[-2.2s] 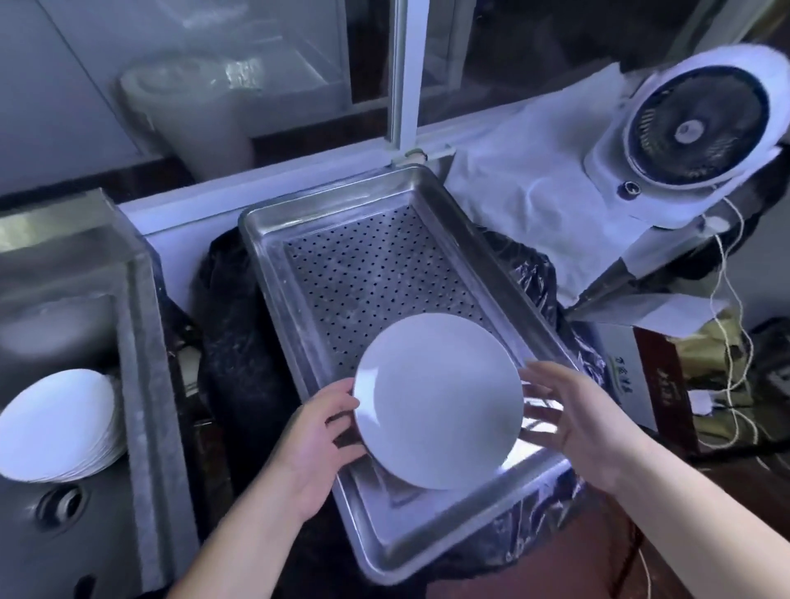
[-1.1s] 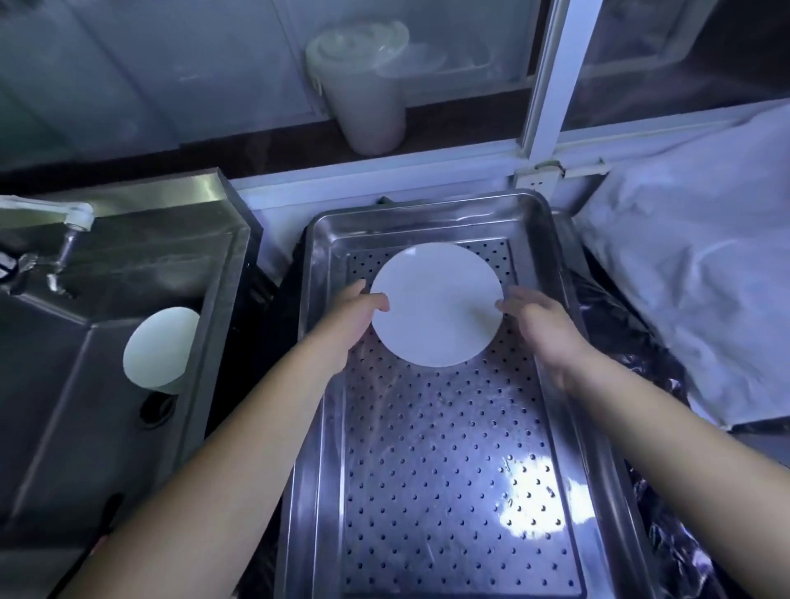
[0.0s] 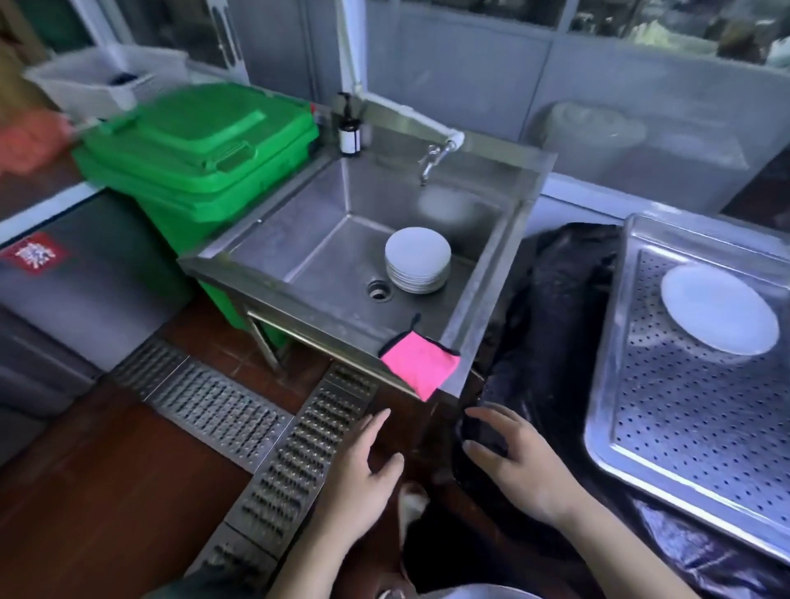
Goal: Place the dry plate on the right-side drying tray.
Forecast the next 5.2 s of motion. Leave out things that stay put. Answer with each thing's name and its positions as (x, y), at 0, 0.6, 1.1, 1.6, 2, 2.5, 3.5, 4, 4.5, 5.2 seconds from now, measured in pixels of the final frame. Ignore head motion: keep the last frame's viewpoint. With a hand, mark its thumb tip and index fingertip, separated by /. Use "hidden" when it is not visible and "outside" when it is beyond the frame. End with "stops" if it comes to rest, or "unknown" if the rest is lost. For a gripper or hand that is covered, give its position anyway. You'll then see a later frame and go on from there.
white round plate: (417, 251) (417, 251) (417, 251) (418, 247) (424, 244) (416, 231) (404, 180) (384, 206) (376, 235) (380, 232)
left hand: (399, 455)/(392, 406) (322, 306)/(326, 282) (346, 273)/(353, 261) (397, 239)/(397, 240) (404, 228)/(411, 226) (385, 231)/(387, 209) (361, 189)/(375, 170) (342, 210)/(360, 204) (340, 236)/(357, 227) (345, 229)/(363, 222)
right hand: (463, 446)/(462, 413) (391, 291)/(392, 281) (407, 273)/(415, 272) (445, 241)/(440, 257) (452, 247)/(445, 256) (450, 244)/(440, 254) (467, 195)/(439, 201) (441, 215)/(429, 222) (429, 374)/(440, 395) (431, 380)/(436, 380)

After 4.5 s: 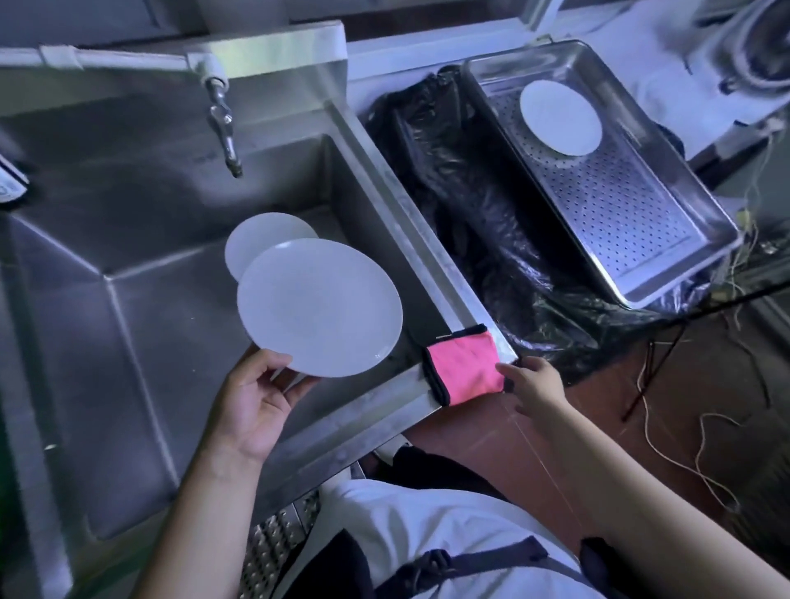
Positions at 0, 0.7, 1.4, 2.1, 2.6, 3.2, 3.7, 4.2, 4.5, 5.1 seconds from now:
white round plate: (320, 308) (317, 299) (329, 299) (364, 304) (396, 280) (431, 261) (479, 208) (469, 175) (448, 190) (359, 239)
pink cloth with black trim: (463, 367) (480, 371) (470, 353) (478, 362) (488, 341) (474, 256) (405, 99) (340, 202) (369, 284) (475, 261)
left hand: (288, 359)/(293, 325) (281, 344)/(286, 310) (295, 344)/(302, 314) (327, 348)/(337, 319) (346, 335)/(355, 281) (396, 331)/(366, 246) (454, 288)/(444, 168) (456, 260)/(405, 169) (404, 248)/(374, 195) (347, 340)/(309, 266)
right hand: (492, 370)/(508, 373) (506, 375)/(503, 368) (472, 383)/(462, 351) (496, 344)/(501, 327) (491, 331)/(491, 330) (479, 246)/(467, 228) (424, 110)/(411, 106) (415, 242)/(398, 217) (439, 302)/(410, 289) (480, 248)/(479, 248)

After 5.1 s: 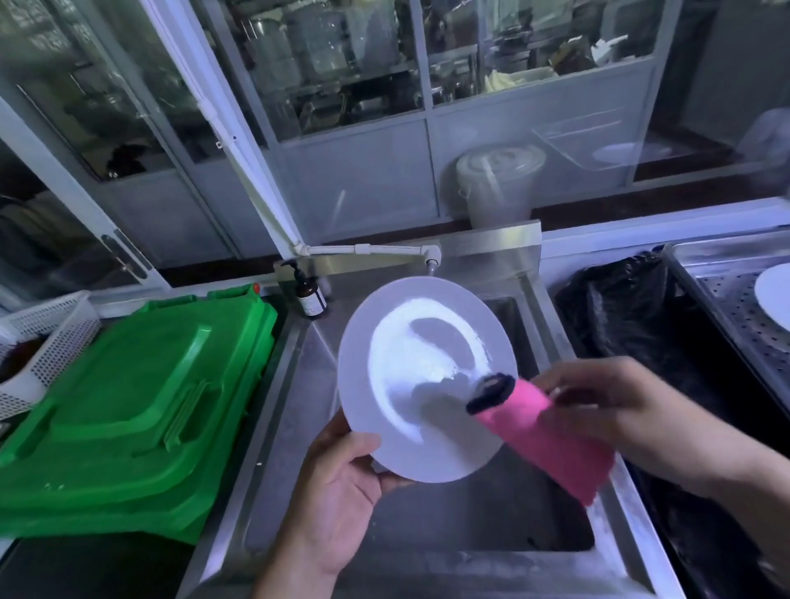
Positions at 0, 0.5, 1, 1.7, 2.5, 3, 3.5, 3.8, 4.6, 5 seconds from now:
white round plate: (426, 379) (391, 405) (305, 415) (241, 444) (211, 464) (192, 430) (205, 434) (253, 476) (346, 497) (382, 433)
pink cloth with black trim: (542, 431) (369, 318) (313, 497) (300, 518) (203, 396) (277, 467) (218, 543) (319, 487) (372, 540) (450, 517)
left hand: (385, 444)/(393, 388) (326, 481)/(362, 422) (263, 501)/(297, 441) (191, 536)/(233, 455) (143, 554)/(207, 481) (162, 528)/(175, 459) (172, 531)/(197, 452) (215, 534)/(238, 476) (318, 495)/(334, 494) (300, 408)/(312, 368)
right hand: (540, 419)/(524, 415) (388, 345)/(364, 330) (329, 520)/(305, 510) (308, 478)/(286, 496) (208, 456)/(202, 378) (235, 555)/(275, 438) (217, 579)/(207, 526) (324, 513)/(306, 484) (387, 576)/(354, 547) (423, 475)/(430, 450)

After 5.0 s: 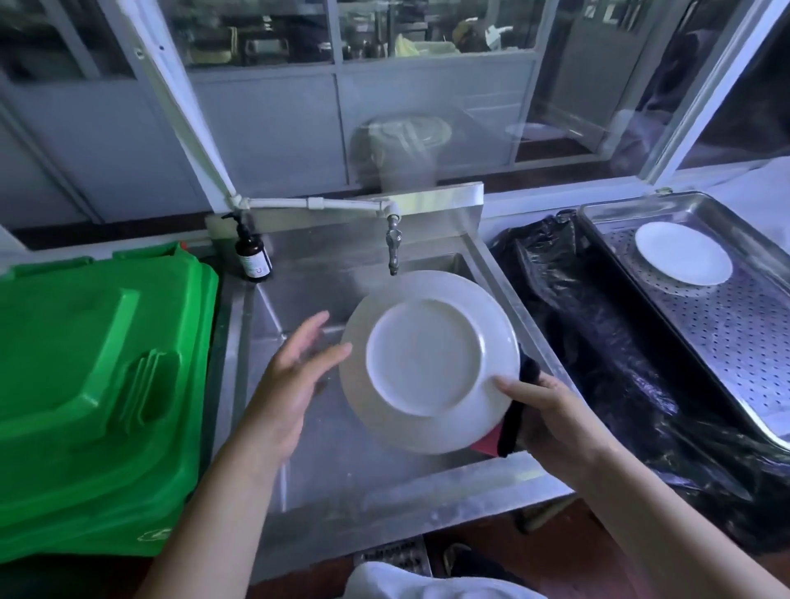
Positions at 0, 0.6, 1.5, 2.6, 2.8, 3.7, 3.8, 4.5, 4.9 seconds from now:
white round plate: (430, 362) (439, 340) (468, 336) (524, 297) (517, 281) (528, 281) (514, 292) (530, 276) (538, 289)
pink cloth with black trim: (510, 416) (515, 371) (452, 282) (567, 343) (568, 326) (524, 315) (550, 347) (508, 256) (609, 290)
left hand: (352, 346)/(338, 313) (411, 389)/(401, 320) (473, 369)/(461, 316) (513, 311)/(448, 277) (481, 306)/(470, 255) (524, 312)/(472, 256) (488, 328)/(466, 267) (535, 294)/(454, 244) (530, 303)/(456, 257)
right hand: (485, 386)/(474, 370) (508, 359)/(500, 354) (488, 305)/(441, 285) (584, 359)/(564, 352) (577, 340)/(576, 326) (562, 331)/(535, 324) (573, 346)/(559, 349) (554, 284)/(502, 274) (627, 260)/(607, 270)

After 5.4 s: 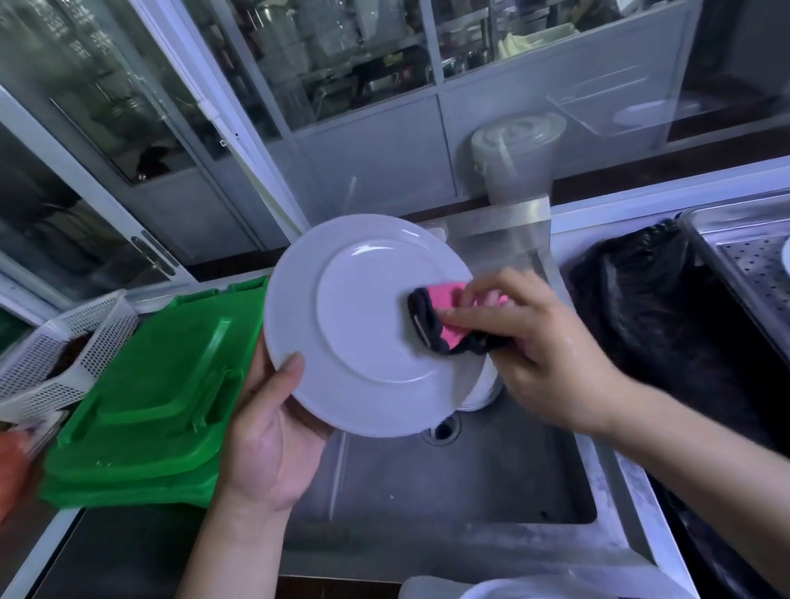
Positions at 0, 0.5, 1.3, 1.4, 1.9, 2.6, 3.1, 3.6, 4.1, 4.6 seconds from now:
white round plate: (375, 325) (378, 390) (341, 360) (338, 360) (353, 369) (324, 433) (404, 438) (359, 437) (341, 409) (356, 441)
pink cloth with black trim: (452, 317) (379, 285) (411, 329) (419, 384) (385, 443) (355, 435) (446, 520) (474, 498) (404, 422) (442, 410)
left hand: (312, 356)/(301, 299) (302, 398)/(314, 346) (273, 363)/(302, 332) (293, 365)/(310, 332) (327, 382)/(334, 349) (320, 413)/(328, 413) (311, 436)/(315, 399) (320, 469)/(338, 401) (305, 457)/(316, 383) (315, 478)/(334, 398)
right hand: (506, 344)/(440, 322) (406, 289)/(352, 292) (435, 367)/(405, 325) (437, 417)/(408, 365) (406, 455)/(397, 420) (374, 452)/(351, 428) (440, 492)/(446, 480) (471, 482)/(480, 464) (415, 465)/(396, 427) (439, 401)/(432, 379)

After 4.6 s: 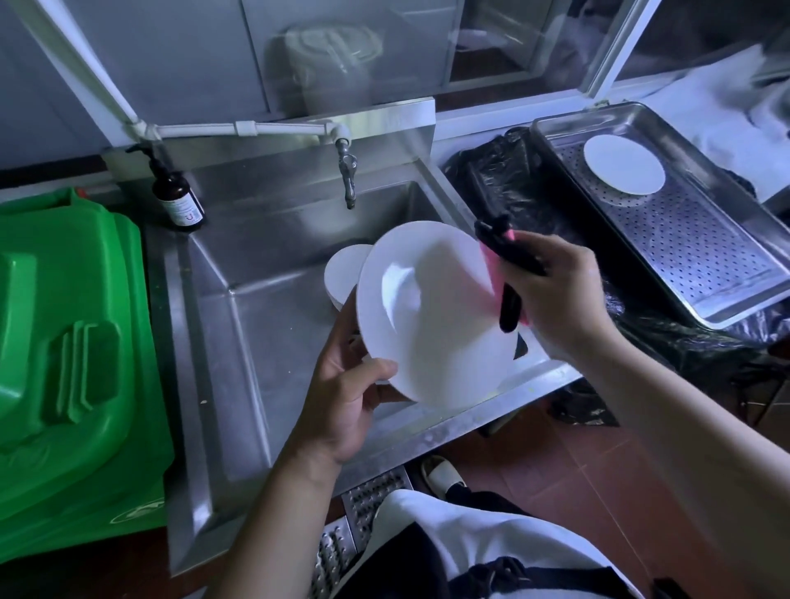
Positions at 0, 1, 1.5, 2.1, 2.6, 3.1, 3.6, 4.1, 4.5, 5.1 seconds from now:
white round plate: (436, 315) (453, 335) (418, 336) (432, 366) (478, 379) (620, 354) (788, 347) (783, 249) (744, 246) (731, 250)
pink cloth with black trim: (504, 266) (488, 262) (401, 362) (535, 434) (548, 372) (550, 371) stops
left hand: (395, 368)/(384, 284) (410, 395)/(398, 305) (401, 383)/(390, 319) (399, 401)/(398, 369) (453, 424)/(438, 398) (596, 385)/(560, 346) (751, 349)/(716, 326) (741, 250)/(748, 246) (724, 245)/(714, 245) (717, 249)/(708, 250)
right hand: (496, 259)/(491, 238) (476, 259)/(476, 238) (406, 390)/(387, 368) (548, 436)/(532, 439) (553, 428)/(535, 391) (715, 310)/(678, 321) outside outside (767, 216)/(758, 230) (754, 231)/(733, 245)

